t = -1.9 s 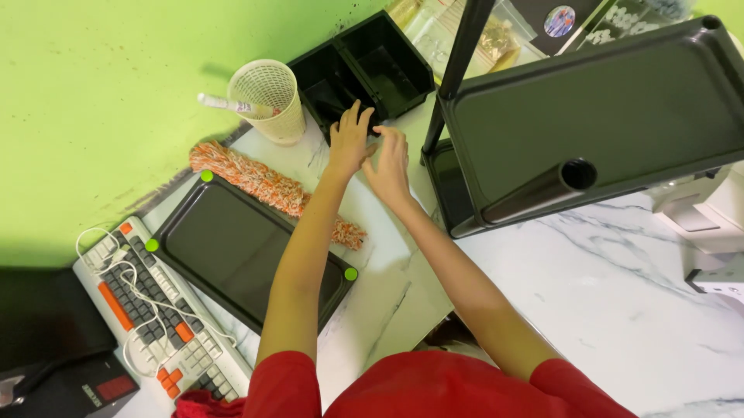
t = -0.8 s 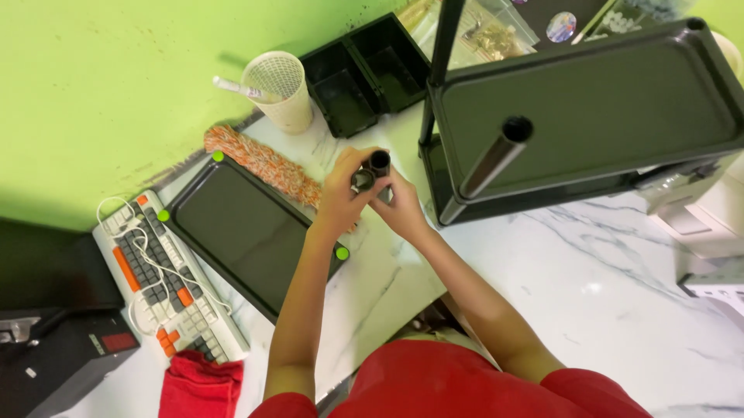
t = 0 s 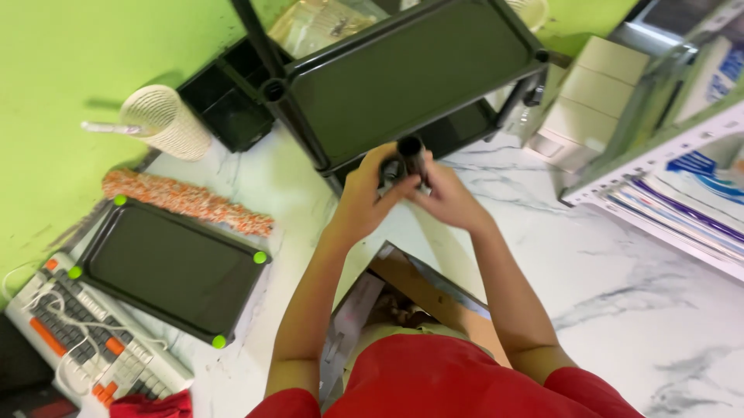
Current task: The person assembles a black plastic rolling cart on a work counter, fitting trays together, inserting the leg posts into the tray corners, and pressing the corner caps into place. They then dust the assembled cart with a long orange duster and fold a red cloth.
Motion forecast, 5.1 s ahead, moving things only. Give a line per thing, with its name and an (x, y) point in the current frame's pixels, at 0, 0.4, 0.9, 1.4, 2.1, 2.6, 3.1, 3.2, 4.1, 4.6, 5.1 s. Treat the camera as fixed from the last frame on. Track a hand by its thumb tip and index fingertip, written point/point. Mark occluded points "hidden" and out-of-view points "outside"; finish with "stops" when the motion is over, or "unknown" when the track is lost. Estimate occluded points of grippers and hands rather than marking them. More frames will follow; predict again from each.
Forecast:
black two-tier plastic cart frame: (407, 93) (407, 93) (407, 93) (407, 93) (370, 114) (371, 113) stops
black plastic leg post: (391, 172) (492, 86) outside outside outside outside outside outside outside outside outside
black plastic leg post: (415, 163) (527, 46) (553, 44) (549, 43) outside stops
left hand: (412, 180)/(400, 147) (480, 77)/(473, 59) outside outside outside outside outside outside outside outside outside
right hand: (408, 192)/(406, 172) (517, 70)/(534, 47) (537, 72)/(546, 70) (536, 70)/(543, 70) (475, 44)/(493, 20) (478, 45)/(494, 26) (477, 44)/(494, 28) stops

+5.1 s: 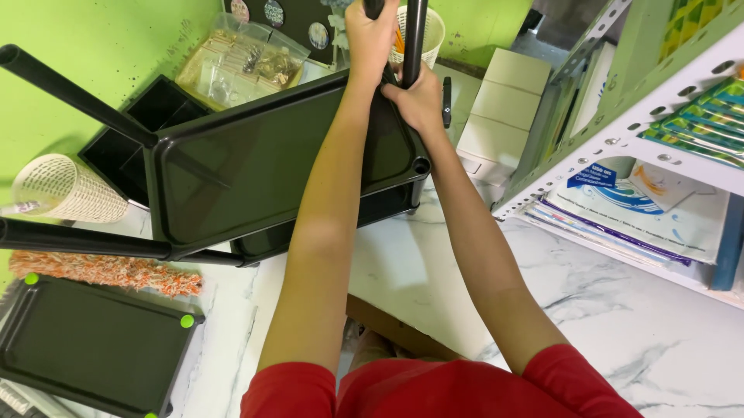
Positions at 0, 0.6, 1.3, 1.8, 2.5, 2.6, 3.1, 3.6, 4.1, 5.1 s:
black two-tier plastic cart frame: (279, 168) (281, 175) (293, 175) (294, 186) (288, 192) (289, 191) (288, 188) (288, 193) (292, 196) (294, 199)
black plastic leg post: (375, 19) (382, 3) (399, 84) stops
black plastic leg post: (414, 42) (418, 49) (477, 118) (455, 164) (443, 161) (444, 160) (450, 165) (449, 169) (455, 176) (461, 220)
left hand: outside/(390, 19) outside/(391, 26) (424, 164)/(425, 134) (434, 203)/(433, 160) (430, 203)/(429, 153) (431, 203)/(426, 157) (431, 206)/(427, 166) (433, 212)/(429, 171) (431, 214)/(426, 175) (417, 223)/(423, 195)
right hand: (385, 89)/(401, 77) (389, 89)/(402, 73) (442, 102)/(447, 117) (423, 166)/(446, 166) (419, 141)/(426, 160) (416, 145)/(426, 161) (413, 156)/(440, 162) (422, 137)/(431, 158) (412, 163)/(431, 173) (416, 232)/(442, 222)

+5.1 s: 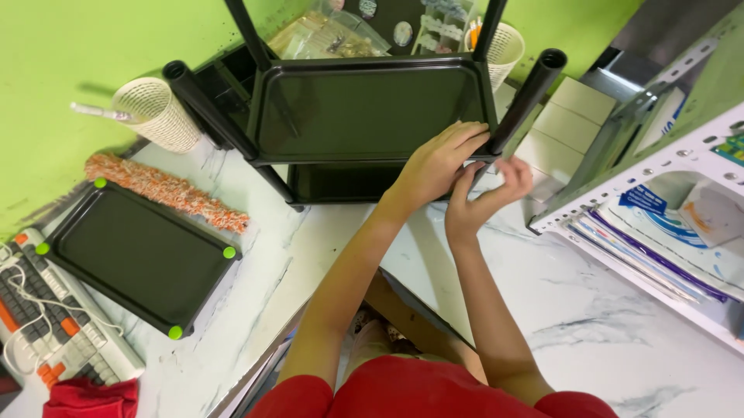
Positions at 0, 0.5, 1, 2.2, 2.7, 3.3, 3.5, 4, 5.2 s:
black two-tier plastic cart frame: (372, 122) (382, 144) stops
black tray with green corner caps: (137, 255) (137, 255) (144, 250) (192, 255) (276, 228) (356, 74) (371, 25) outside outside
left hand: (470, 164)/(484, 137) (305, 226)/(302, 205) (177, 298)/(147, 295) (59, 330)/(77, 293) (123, 313)/(133, 269) (117, 196)/(162, 126) (136, 137)/(171, 93) (166, 3)/outside (208, 30)/outside
right hand: (469, 170)/(497, 159) (306, 228)/(302, 216) (234, 286)/(235, 283) (323, 253)/(313, 234) (452, 250)/(434, 208) (605, 71)/(567, 65) (616, 17)/(576, 14) outside outside

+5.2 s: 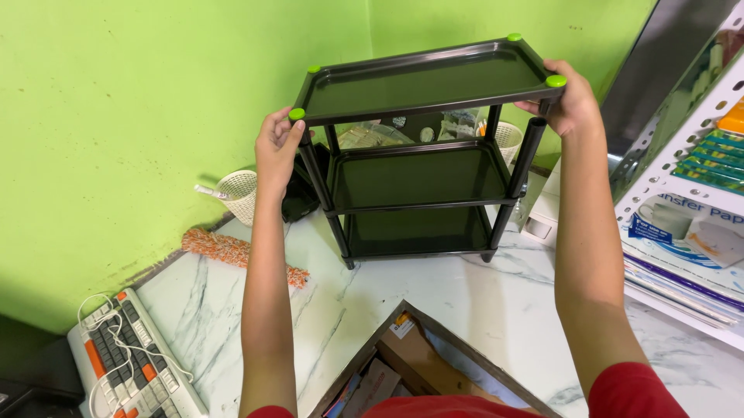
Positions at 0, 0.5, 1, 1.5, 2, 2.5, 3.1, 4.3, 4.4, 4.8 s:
black plastic leg post: (525, 158) (525, 158) (525, 158) (525, 158) (525, 158) (525, 158) hidden (518, 176) stops
black tray with green corner caps: (421, 81) (420, 90) (399, 99) (401, 107) (403, 107) (400, 105) (394, 104) (407, 95) stops
left hand: (300, 123)/(294, 108) (299, 141)/(288, 118) (304, 164)/(267, 125) (294, 156)/(264, 132) (289, 149)/(268, 134) (286, 145)/(269, 134) (365, 152)/(377, 128) (501, 130)/(552, 106) (500, 129)/(553, 103) (507, 139)/(547, 116)
right hand: (551, 58)/(531, 65) (546, 74)/(552, 57) (306, 160)/(283, 126) (280, 159)/(263, 138) (282, 162)/(267, 137) (282, 162)/(266, 136) (470, 125)/(468, 90) (515, 145)/(541, 112) (517, 145)/(553, 107) (519, 147)/(565, 100)

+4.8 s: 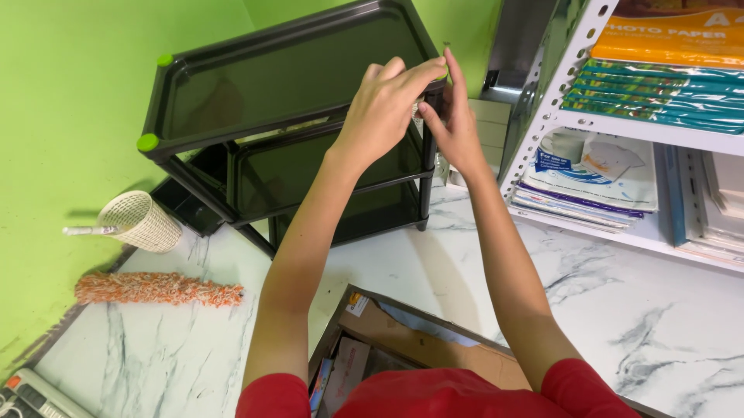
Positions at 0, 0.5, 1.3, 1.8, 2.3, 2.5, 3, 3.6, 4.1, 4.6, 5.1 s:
black two-tier plastic cart frame: (316, 178) (316, 178) (323, 192) (329, 189) (327, 187) (332, 191) (330, 195) (324, 195) (330, 202) (327, 204) (310, 208)
black plastic leg post: (385, 111) (385, 111) (385, 111) (385, 111) (385, 111) (399, 115) (391, 125) (378, 139) (379, 150) (377, 154) (355, 169)
black plastic leg post: (429, 136) (430, 145) (431, 156) (400, 176) (305, 235) (305, 235) (305, 235) (268, 243) (266, 231) (265, 231) (227, 229)
black tray with green corner caps: (291, 70) (292, 79) (299, 92) (307, 84) (287, 97) (284, 101) (291, 104) (282, 113) (281, 117) (277, 119) (258, 119)
left hand: (409, 100)/(440, 69) (409, 100)/(431, 68) (428, 110)/(439, 92) (387, 139)/(394, 134) (289, 165)/(286, 154) (281, 172)/(287, 158) (313, 156)/(309, 147) (296, 176)/(262, 146) (268, 189)/(250, 171) (265, 194)/(249, 173) (227, 191)/(204, 173)
right hand: (423, 105)/(454, 49) (400, 84)/(427, 62) (410, 97)/(434, 80) (396, 141)/(403, 117) (393, 109)/(404, 82) (408, 73)/(410, 52) (397, 81)/(381, 83) (359, 110)/(374, 72) (357, 118)/(370, 87) (352, 118)/(365, 96) (332, 137)/(335, 108)

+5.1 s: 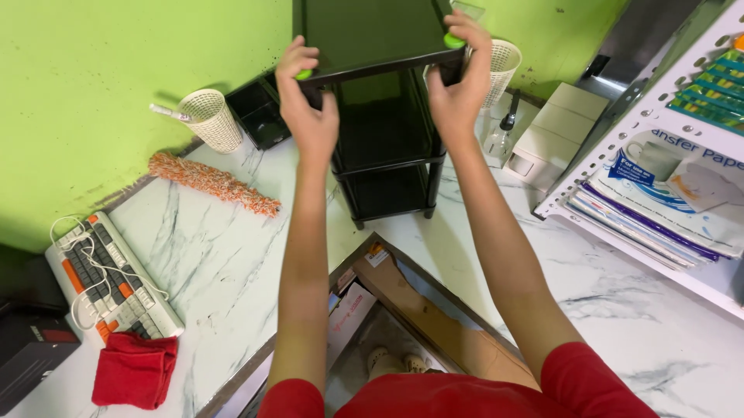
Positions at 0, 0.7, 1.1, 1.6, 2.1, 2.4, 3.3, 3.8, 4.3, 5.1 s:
black two-tier plastic cart frame: (386, 137) (325, 162) (341, 166) (363, 138) (365, 130) (378, 121) (382, 125) (369, 122) (402, 105) (351, 119)
black plastic leg post: (445, 107) (334, 150) (330, 159) (285, 171) (274, 148) (273, 111) (266, 106) (266, 106) hidden hidden
black plastic leg post: (322, 122) (227, 132) (227, 132) (227, 132) hidden hidden hidden hidden hidden hidden
black tray with green corner caps: (372, 26) (291, 30) (289, 34) (321, 33) (343, 18) (367, 4) (353, 9) (363, 8) (388, 19) (353, 49)
left hand: (322, 92)/(311, 65) (323, 113)/(317, 82) (337, 114)/(316, 88) (279, 125)/(254, 107) (262, 96)/(244, 84) (261, 74)/(262, 34) (500, 19)/(509, 2) (471, 44)/(478, 5) (302, 76)/(271, 36) (265, 112)/(241, 79)
right hand: (436, 64)/(454, 29) (323, 113)/(332, 79) (371, 99)/(377, 56) (453, 25)/outside (466, 5)/outside (486, 12)/outside (482, 24)/(516, 2) (491, 39)/outside (302, 79)/(287, 37) (277, 119)/(261, 86)

